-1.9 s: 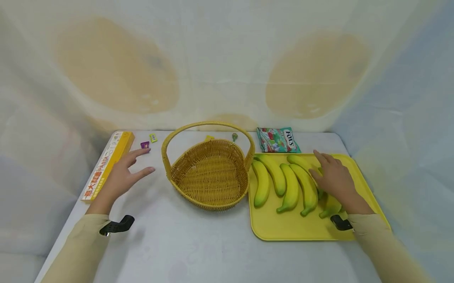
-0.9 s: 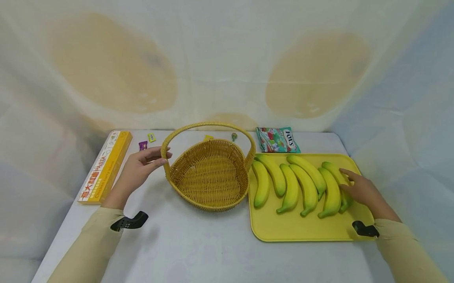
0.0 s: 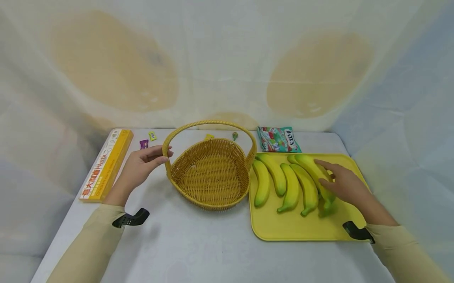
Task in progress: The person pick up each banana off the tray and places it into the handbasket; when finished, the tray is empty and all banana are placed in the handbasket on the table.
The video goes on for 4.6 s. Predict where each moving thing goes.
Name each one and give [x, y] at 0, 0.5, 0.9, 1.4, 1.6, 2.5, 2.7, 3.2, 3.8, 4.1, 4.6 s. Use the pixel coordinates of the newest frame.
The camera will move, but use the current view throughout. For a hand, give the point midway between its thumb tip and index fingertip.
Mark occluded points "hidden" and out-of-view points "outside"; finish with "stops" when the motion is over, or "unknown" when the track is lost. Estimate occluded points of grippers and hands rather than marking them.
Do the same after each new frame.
yellow banana: [318, 173] [281, 181] [245, 181] [223, 169] [225, 169] [226, 169] [227, 169] stops
right hand: [317, 171] [279, 177] [242, 175] [219, 165] [220, 165] [225, 167] [226, 168] [251, 176] [319, 176] [331, 181] [331, 176]

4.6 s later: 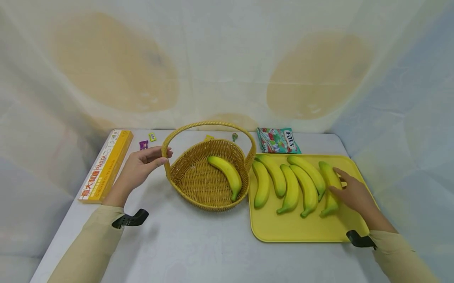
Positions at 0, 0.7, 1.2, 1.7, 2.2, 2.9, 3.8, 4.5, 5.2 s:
yellow banana: [332, 188] [300, 186] [268, 188] [227, 173] [218, 174] [216, 177] stops
right hand: [331, 177] [297, 177] [261, 178] [220, 164] [211, 169] [211, 175] [250, 180] [310, 169] [312, 170]

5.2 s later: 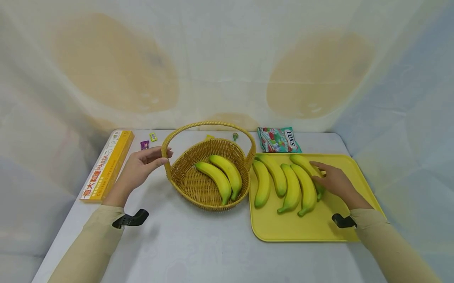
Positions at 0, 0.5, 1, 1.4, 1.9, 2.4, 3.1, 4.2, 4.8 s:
yellow banana: [311, 169] [315, 172] [291, 181] [253, 184] [214, 172] [205, 176] stops
right hand: [312, 170] [315, 171] [292, 181] [255, 184] [214, 172] [203, 177] [202, 177] [203, 177] [210, 178]

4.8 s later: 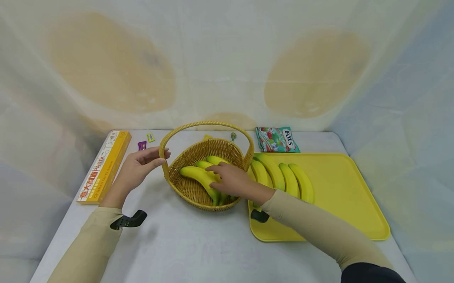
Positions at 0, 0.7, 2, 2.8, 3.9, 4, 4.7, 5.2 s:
yellow banana: [306, 185] [306, 185] [305, 184] [249, 183] [220, 162] [220, 162] [220, 162] [224, 169]
right hand: [209, 178] [266, 179] [305, 178] [247, 179] [223, 161] [223, 160] [225, 161] [235, 172]

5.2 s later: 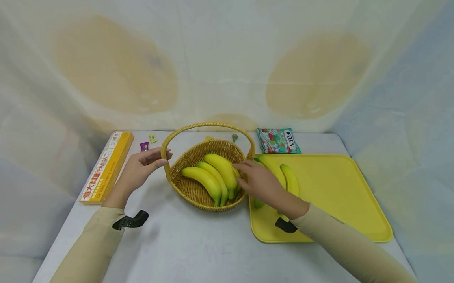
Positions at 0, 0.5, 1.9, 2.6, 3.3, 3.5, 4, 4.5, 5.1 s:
yellow banana: [292, 182] [291, 187] [282, 195] [221, 171] [212, 169] [212, 169] [215, 172] stops
right hand: [236, 173] [285, 176] [277, 188] [218, 168] [209, 171] [210, 170] [232, 173] [268, 175] [279, 173]

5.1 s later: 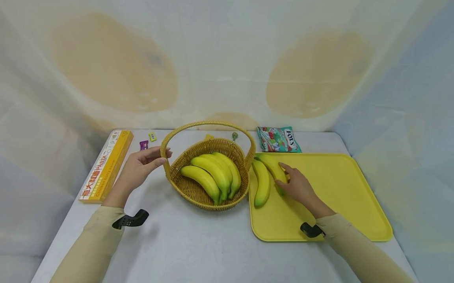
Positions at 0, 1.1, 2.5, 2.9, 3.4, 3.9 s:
yellow banana: [275, 171] [284, 177] [223, 158] [227, 158] [228, 159] [231, 162]
right hand: [279, 172] [290, 182] [228, 166] [230, 167] [233, 170] [247, 174]

